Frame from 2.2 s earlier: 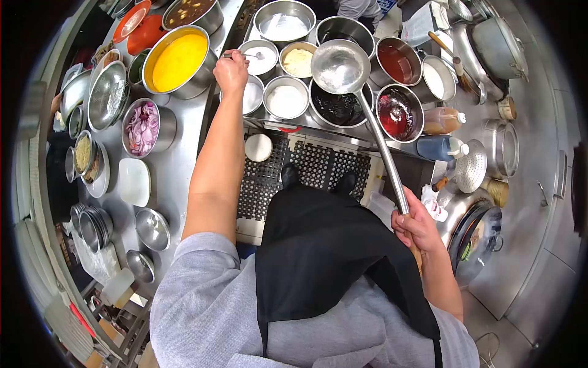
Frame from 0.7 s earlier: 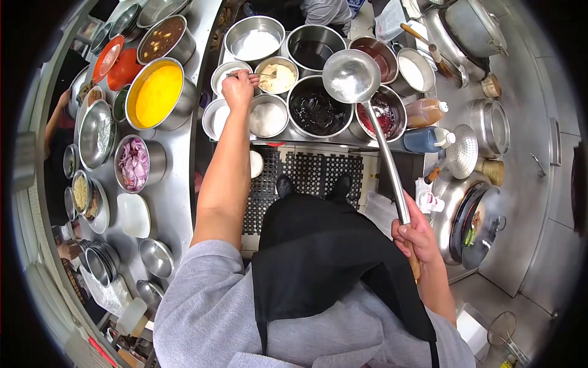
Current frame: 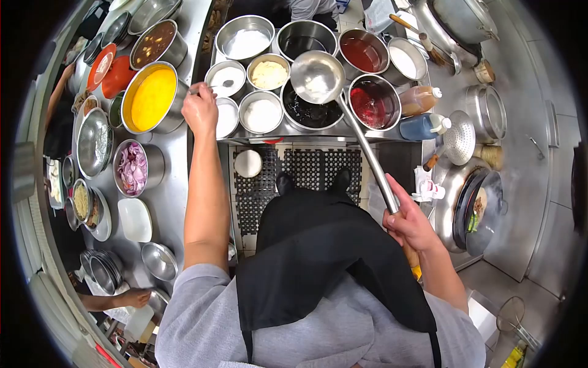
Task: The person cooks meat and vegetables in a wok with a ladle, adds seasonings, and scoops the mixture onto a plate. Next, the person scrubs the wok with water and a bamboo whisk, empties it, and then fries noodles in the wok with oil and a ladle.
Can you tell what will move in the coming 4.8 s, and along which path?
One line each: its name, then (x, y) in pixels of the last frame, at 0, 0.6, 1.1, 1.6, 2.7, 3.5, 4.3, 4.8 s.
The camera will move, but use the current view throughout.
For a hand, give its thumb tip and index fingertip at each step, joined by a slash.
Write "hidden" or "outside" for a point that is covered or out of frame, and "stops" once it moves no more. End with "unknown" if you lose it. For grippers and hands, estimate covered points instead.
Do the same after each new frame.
long steel ladle with wooden grip: (353, 124) (360, 135) (417, 153) (490, 256) (491, 247) (490, 259) (488, 244) (479, 240)
black wok: (480, 212) (480, 212) (480, 212) (480, 212) (488, 218) (494, 221) stops
white cloth: (425, 186) (425, 186) (425, 186) (427, 186) (463, 215) (470, 216) (434, 199) hidden
left hand: (205, 83)/(208, 87) (269, 141)/(270, 141) (337, 166)/(335, 166) (436, 203)/(447, 189) (474, 221)/(472, 223) (479, 219)/(476, 223) (434, 202)/(441, 195) (481, 241)/(481, 238)
right hand: (388, 222)/(388, 177) (400, 239)/(396, 195) (431, 254)/(422, 213) (471, 279)/(478, 269) (463, 278)/(479, 270) (465, 279)/(477, 274) (468, 258)/(476, 255) (453, 284)/(465, 269)

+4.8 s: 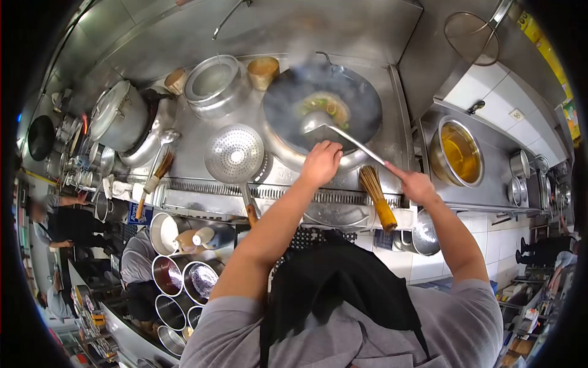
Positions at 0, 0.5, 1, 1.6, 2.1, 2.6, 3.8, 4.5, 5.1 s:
long steel ladle with wooden grip: (347, 138) (354, 133) (362, 143) (196, 263) (179, 319) (166, 323) (266, 143) (350, 133) (360, 150)
dark blue sauce bottle: (214, 236) (214, 236) (214, 236) (214, 236) (214, 236) (214, 236) (214, 236) (206, 230) (273, 156)
left hand: (340, 155)/(337, 150) (342, 174)/(332, 177) (338, 159)/(330, 162) (288, 262)/(283, 253) (262, 307)/(258, 301) (254, 309)/(252, 303) (252, 269)/(247, 269) (216, 226)/(190, 227) (281, 142)/(286, 136)
right hand: (405, 187)/(387, 164) (402, 193)/(386, 163) (382, 215)/(386, 189) (279, 281)/(255, 264) (210, 314)/(190, 305) (193, 319)/(178, 309) (364, 210)/(335, 168) (372, 181)/(372, 152) (379, 220)/(379, 188)

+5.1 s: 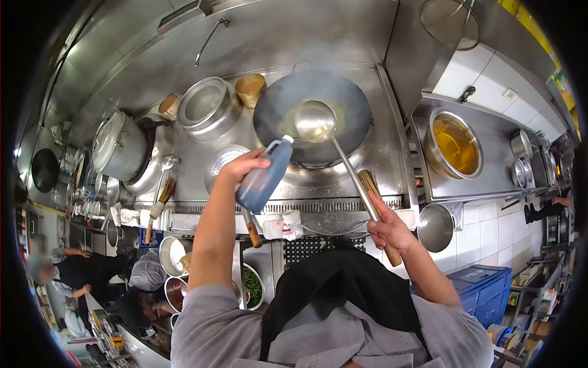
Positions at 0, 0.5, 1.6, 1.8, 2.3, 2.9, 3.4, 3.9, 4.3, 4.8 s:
long steel ladle with wooden grip: (345, 160) (349, 151) (329, 144) (351, 146) (361, 124) (346, 148) (352, 152) (349, 139) (340, 144) (322, 130)
dark blue sauce bottle: (265, 175) (277, 155) (219, 256) stops
brown sauce bottle: (195, 263) (195, 263) (195, 263) (195, 263) (175, 230) (260, 172) (257, 129) (213, 187) (190, 247) (195, 259)
left hand: (268, 162)/(274, 154) (289, 140)/(288, 137) (223, 265)/(200, 264) (193, 271)/(183, 272) (161, 225)/(162, 225) (275, 141)/(271, 139) (300, 113)/(296, 112) (203, 175)/(201, 176) (185, 247)/(184, 251) (261, 192)/(259, 183)
right hand: (371, 228)/(369, 196) (372, 212)/(369, 182) (389, 184)/(370, 163) (402, 207)/(389, 177) (368, 172)/(372, 143) (366, 202)/(366, 172) (376, 212)/(372, 183) (354, 182)/(359, 157) (341, 188)/(347, 163) (346, 164)/(336, 140)

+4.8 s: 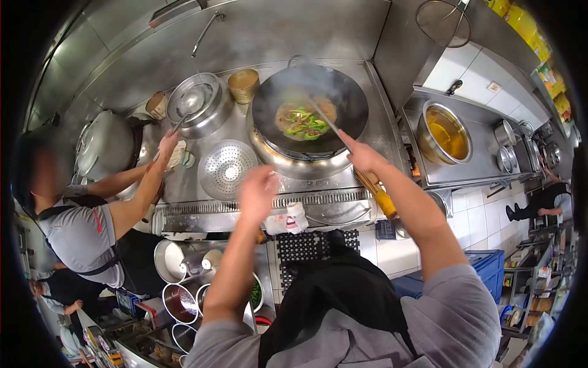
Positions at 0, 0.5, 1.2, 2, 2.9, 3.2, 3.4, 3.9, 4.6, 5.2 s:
long steel ladle with wooden grip: (327, 120) (381, 152) (356, 145) (210, 95) (384, 84) (401, 105) (338, 126) (189, 251) (185, 258) (250, 179)
black wok: (310, 109) (313, 124) (310, 116) (308, 111) stops
white cloth: (296, 217) hidden hidden (292, 207) (275, 208) (222, 245) (181, 292) (185, 274) (185, 269) (194, 300)
left hand: (276, 178)/(272, 169) (347, 165)/(336, 173) (337, 157)/(328, 159) (295, 212)/(287, 194) (279, 203)/(282, 201) (222, 238)/(226, 235) (173, 287)/(180, 283) (180, 274)/(186, 276) (186, 271)/(190, 271) (183, 297)/(191, 290)
right hand: (351, 152)/(341, 128) (431, 196)/(413, 169) (388, 206)/(386, 179) (216, 117)/(216, 104) (389, 129)/(395, 107) (408, 157)/(409, 139) (378, 202)/(369, 178) (239, 242)/(209, 236) (224, 247)/(199, 242) (323, 217)/(302, 193)

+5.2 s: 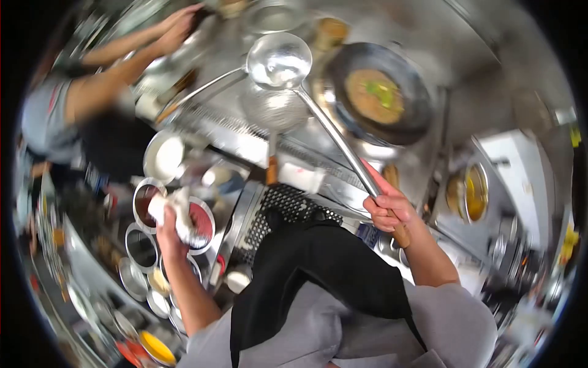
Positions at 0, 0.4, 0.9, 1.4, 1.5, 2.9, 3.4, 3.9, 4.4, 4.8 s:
long steel ladle with wooden grip: (323, 120) (413, 137) (420, 135) (423, 129) (425, 132) (425, 177) (430, 162) (437, 149) (412, 123) (432, 164)
white cloth: (175, 213) (327, 161) (362, 147) (366, 133) (368, 135) (372, 144) (374, 141) (368, 139) (373, 137) (378, 147)
left hand: (166, 205)/(178, 201) (330, 147)/(333, 157) (362, 128)/(369, 141) (371, 122)/(374, 130) (372, 127)/(373, 133) (377, 135)/(378, 139) (378, 133)/(382, 138) (373, 131)/(374, 137) (379, 127)/(382, 134) (381, 138)/(386, 144)
right hand: (378, 200)/(362, 164) (415, 178)/(415, 158) (417, 168)/(420, 150) (422, 188)/(428, 159) (428, 196)/(434, 166) (437, 236)/(441, 203) (450, 230)/(452, 195) (439, 212)/(449, 185) (440, 178)/(433, 150) (454, 226)/(457, 200)

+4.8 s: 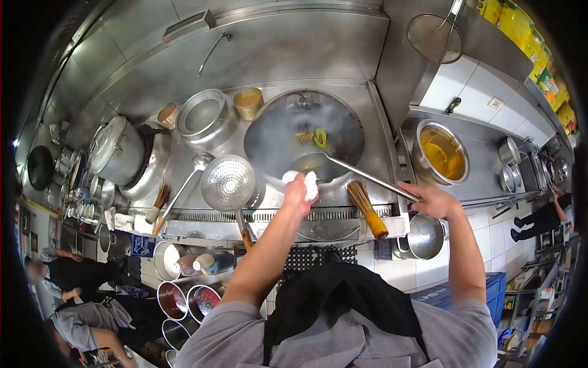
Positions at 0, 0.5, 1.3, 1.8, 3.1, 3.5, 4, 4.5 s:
long steel ladle with wooden grip: (351, 167) (346, 167) (359, 167) (451, 183) (343, 142) (358, 147) (358, 126) (344, 126)
black wok: (304, 143) (300, 154) (302, 144) (312, 153) (297, 157) (300, 166) (300, 156) (279, 130)
white cloth: (304, 183) (297, 193) (296, 178) (293, 193) (289, 191) (294, 231) (291, 219) (278, 211)
left hand: (302, 174)/(310, 176) (294, 184)/(300, 187) (294, 170)/(302, 173) (291, 182)/(298, 185) (287, 184)/(293, 185) (292, 220)/(297, 217) (287, 201)/(294, 200) (284, 211)/(279, 198)
right hand: (412, 205)/(396, 181) (410, 212)/(393, 181) (368, 245)/(374, 225) (431, 229)/(444, 215) (367, 227)/(370, 199) (377, 231)/(381, 202) (375, 220)/(379, 191) (347, 204)/(357, 169)

